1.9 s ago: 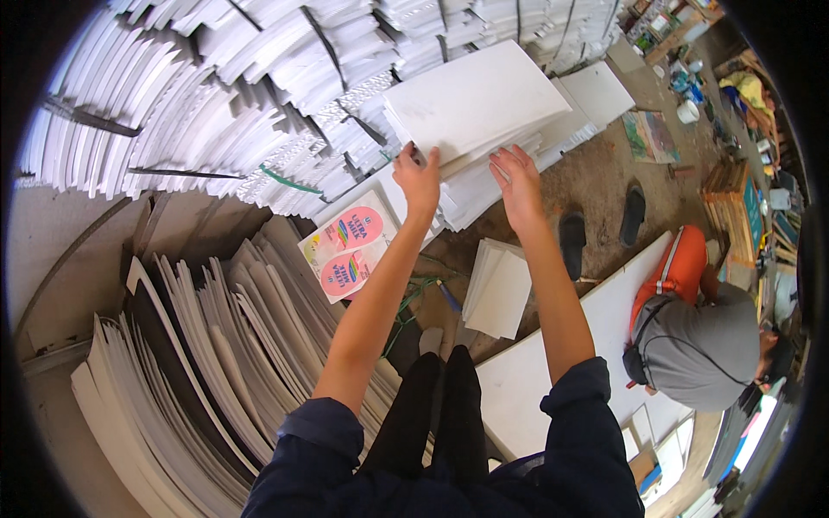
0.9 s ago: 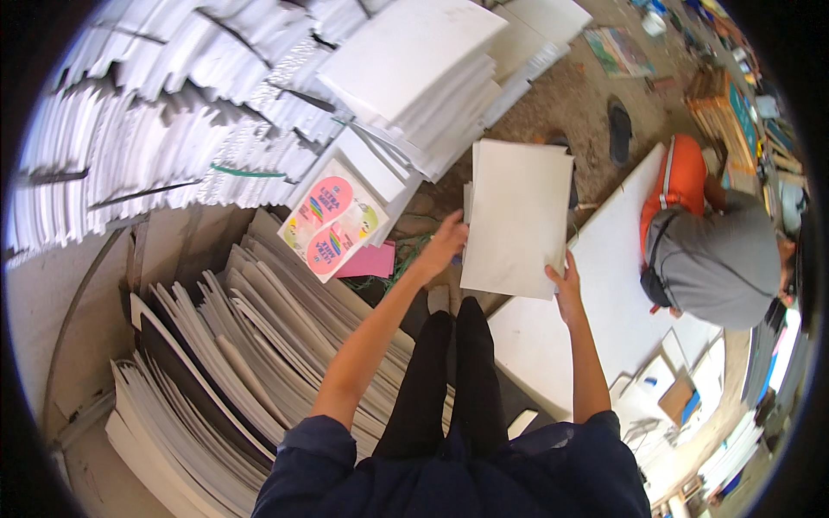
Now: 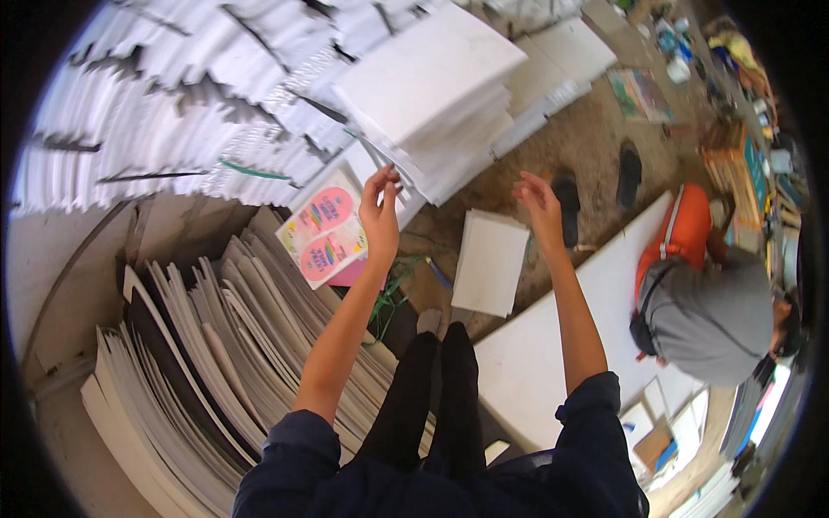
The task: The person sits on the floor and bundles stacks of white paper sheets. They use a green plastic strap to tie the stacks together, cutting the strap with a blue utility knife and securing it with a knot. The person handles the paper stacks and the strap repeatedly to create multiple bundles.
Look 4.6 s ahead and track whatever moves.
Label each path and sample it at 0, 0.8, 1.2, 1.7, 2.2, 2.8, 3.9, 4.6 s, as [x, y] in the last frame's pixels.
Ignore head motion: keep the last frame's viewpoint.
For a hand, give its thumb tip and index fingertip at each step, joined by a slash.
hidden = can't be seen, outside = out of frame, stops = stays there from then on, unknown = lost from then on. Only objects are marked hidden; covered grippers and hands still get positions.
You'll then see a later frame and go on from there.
stack of white sheets: [490, 264] [490, 264] [490, 264] [490, 264] [490, 264] [490, 264] [487, 261] [486, 243]
small batch of white sheets: [430, 73] [465, 136] [520, 233] [544, 307] [513, 311] [499, 283] [490, 243] hidden
left hand: [392, 185]/[391, 168] [398, 218]/[417, 210] [474, 272]/[472, 240] [504, 323]/[499, 303] [477, 321]/[473, 308] [479, 289]/[457, 267] [466, 239]/[452, 221] [451, 249]/[456, 241]
right hand: [523, 193]/[523, 177] [487, 185]/[499, 165] [527, 294]/[552, 261] [558, 323]/[562, 305] [527, 317]/[526, 300] [511, 293]/[522, 276] [519, 249]/[541, 228] [525, 260]/[511, 249]

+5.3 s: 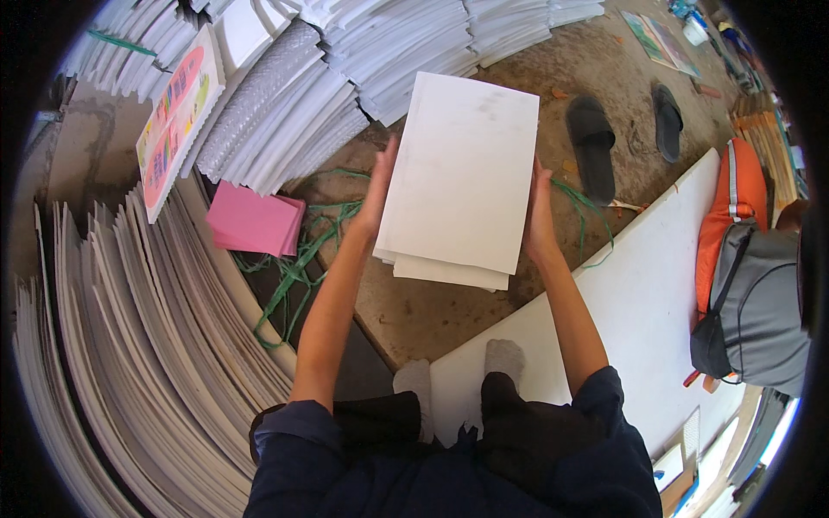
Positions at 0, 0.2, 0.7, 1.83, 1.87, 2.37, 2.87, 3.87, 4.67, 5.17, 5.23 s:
stack of white sheets: [461, 181] [459, 183] [462, 182] [459, 183] [460, 181] [462, 178] [471, 176] [475, 192] [478, 205] stops
left hand: [377, 158]/[400, 154] [393, 163]/[405, 154] [403, 170]/[401, 151] [424, 286]/[411, 207] [423, 285]/[411, 207] [404, 160]/[387, 142] [428, 205]/[439, 203] [431, 208]/[387, 182] [453, 218]/[407, 194] [405, 208]/[402, 201] [404, 209]/[399, 199]
right hand: [546, 170]/[523, 159] [536, 168]/[515, 164] [525, 175]/[530, 164] [506, 117]/[530, 90] [507, 117]/[532, 90] [519, 157]/[539, 153] [478, 191]/[494, 150] [559, 188]/[537, 171] [505, 217]/[547, 173] [530, 211]/[529, 200] [533, 215]/[530, 201]

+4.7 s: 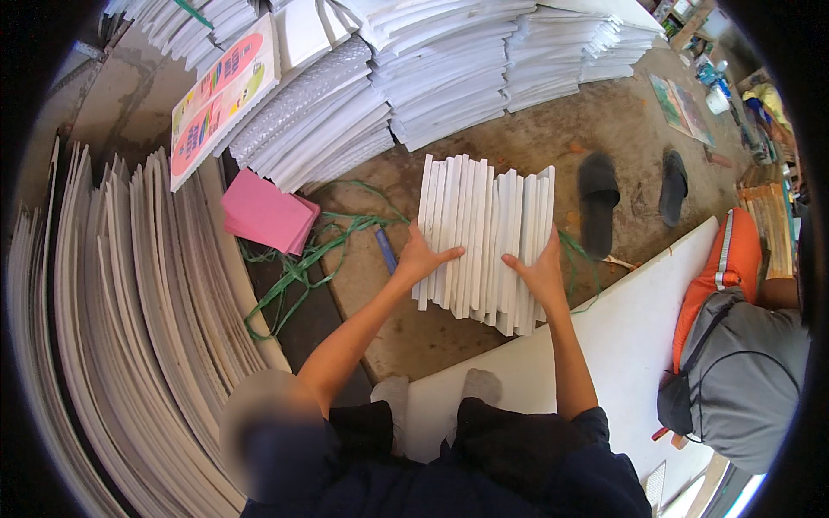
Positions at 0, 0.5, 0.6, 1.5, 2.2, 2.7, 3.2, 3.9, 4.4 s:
stack of white sheets: [484, 242] [480, 243] [482, 243] [459, 203] [465, 207] [467, 207] [500, 213] [482, 203] [482, 202]
left hand: [460, 250]/[421, 219] [418, 232]/[415, 225] [417, 232]/[414, 223] [447, 186]/[436, 164] [425, 187]/[398, 182] [440, 187]/[412, 175] [478, 200]/[442, 169] [461, 186]/[432, 158] [430, 191]/[427, 184]
right hand: [508, 257]/[553, 224] [531, 256]/[532, 245] [533, 259]/[533, 247] [517, 219]/[514, 218] [518, 223]/[521, 223] [517, 233]/[520, 223] [551, 231]/[530, 232] [557, 195]/[539, 187] [550, 206]/[530, 204]

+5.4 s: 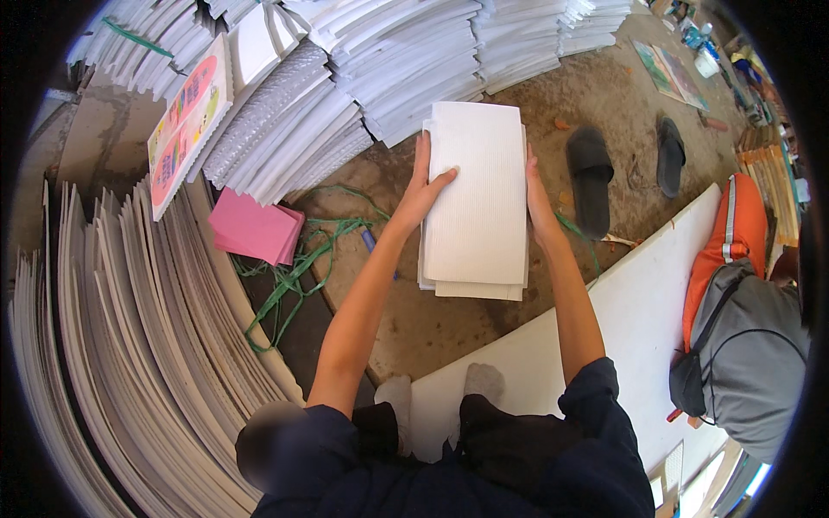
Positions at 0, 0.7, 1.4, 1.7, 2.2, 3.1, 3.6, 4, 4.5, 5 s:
stack of white sheets: [475, 198] [462, 199] [484, 206] [480, 207] [486, 204] [490, 206] [486, 208] [477, 205] stops
left hand: [453, 167]/[424, 132] [412, 220]/[419, 211] [422, 209]/[427, 199] [426, 208]/[428, 198] [426, 217]/[442, 225] [422, 207]/[438, 219] [424, 206]/[434, 207] [423, 180]/[422, 162] [405, 208]/[400, 187] [396, 238]/[395, 223]
right hand: [538, 154]/[524, 146] [522, 219]/[503, 214] [531, 224]/[514, 217] [516, 230]/[508, 223] [524, 194]/[544, 174] [528, 202]/[547, 179] [524, 220]/[511, 220] [558, 195]/[535, 185] [558, 217]/[569, 204] [582, 253]/[585, 233]

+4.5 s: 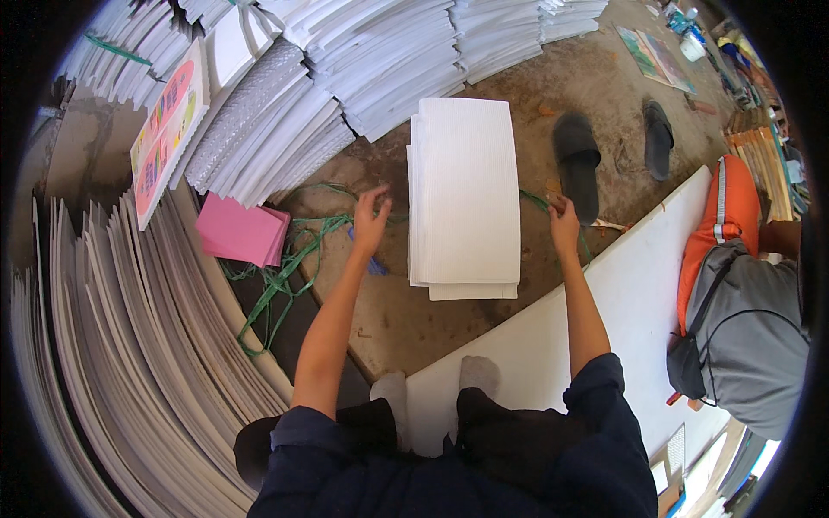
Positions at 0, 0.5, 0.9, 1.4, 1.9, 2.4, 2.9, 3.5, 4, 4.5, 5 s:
green plastic strap: [536, 201] [546, 222] [587, 216] [483, 199] [395, 203] [384, 182] [351, 197] [429, 206] [463, 201] [471, 212] [462, 228]
left hand: [395, 203]/[389, 182] [387, 234]/[385, 219] [383, 210]/[377, 206] [376, 184]/[399, 198] [369, 201]/[403, 190] [316, 167]/[358, 175] [277, 191]/[306, 201] [276, 206]/[293, 208] [422, 196]/[415, 183] [426, 186]/[414, 186] [415, 200]/[412, 188]
right hand: [548, 207]/[560, 194] [574, 243]/[576, 223] [661, 225]/[651, 217] [506, 156]/[483, 155] [423, 217]/[426, 204] [432, 226]/[428, 226] [407, 175]/[384, 172] [642, 239]/[633, 245] [497, 232]/[514, 208] [550, 243]/[549, 237] [554, 223]/[545, 211]

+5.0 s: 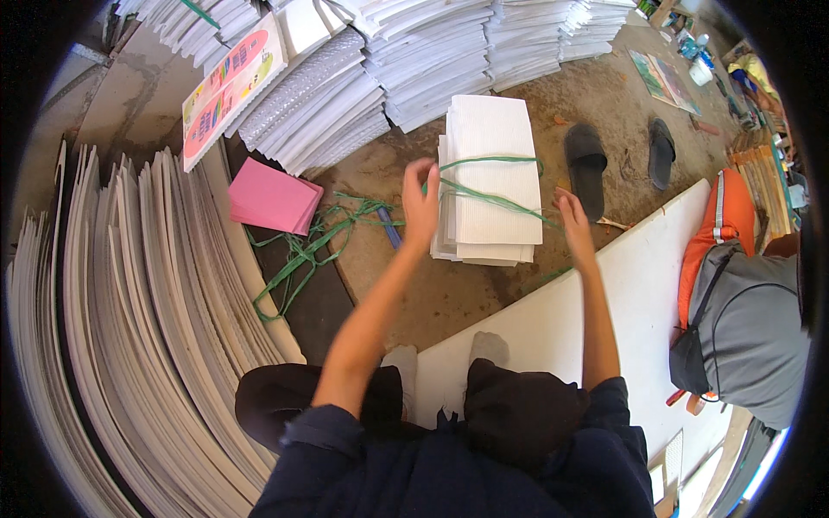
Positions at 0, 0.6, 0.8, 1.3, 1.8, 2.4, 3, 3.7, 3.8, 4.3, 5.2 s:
stack of white sheets: [490, 179] [486, 179] [484, 180] [489, 179] [484, 179] [484, 179] [484, 179] [482, 183] [485, 185] [486, 204] [473, 202]
green plastic strap: [482, 194] [478, 186] [478, 186] [478, 186] [475, 195] [506, 184] [493, 165] [492, 181] [495, 185] [495, 207] [483, 208]
left hand: [441, 172]/[437, 165] [470, 255]/[441, 200] [482, 267]/[451, 207] [480, 256]/[452, 213] [433, 200]/[427, 198] [478, 174]/[467, 172] [458, 237]/[450, 254] [448, 264]/[445, 265] [441, 273]/[445, 274] [451, 262]/[461, 256] [441, 252]/[464, 241]
right hand: [560, 202]/[552, 195] [552, 155]/[546, 143] [536, 113]/[530, 104] [525, 112]/[522, 105] [526, 217]/[531, 208] [565, 176]/[572, 182] [496, 98]/[500, 97] [488, 101]/[485, 109] [490, 98]/[484, 110] [504, 119]/[501, 134] [505, 122]/[501, 136]

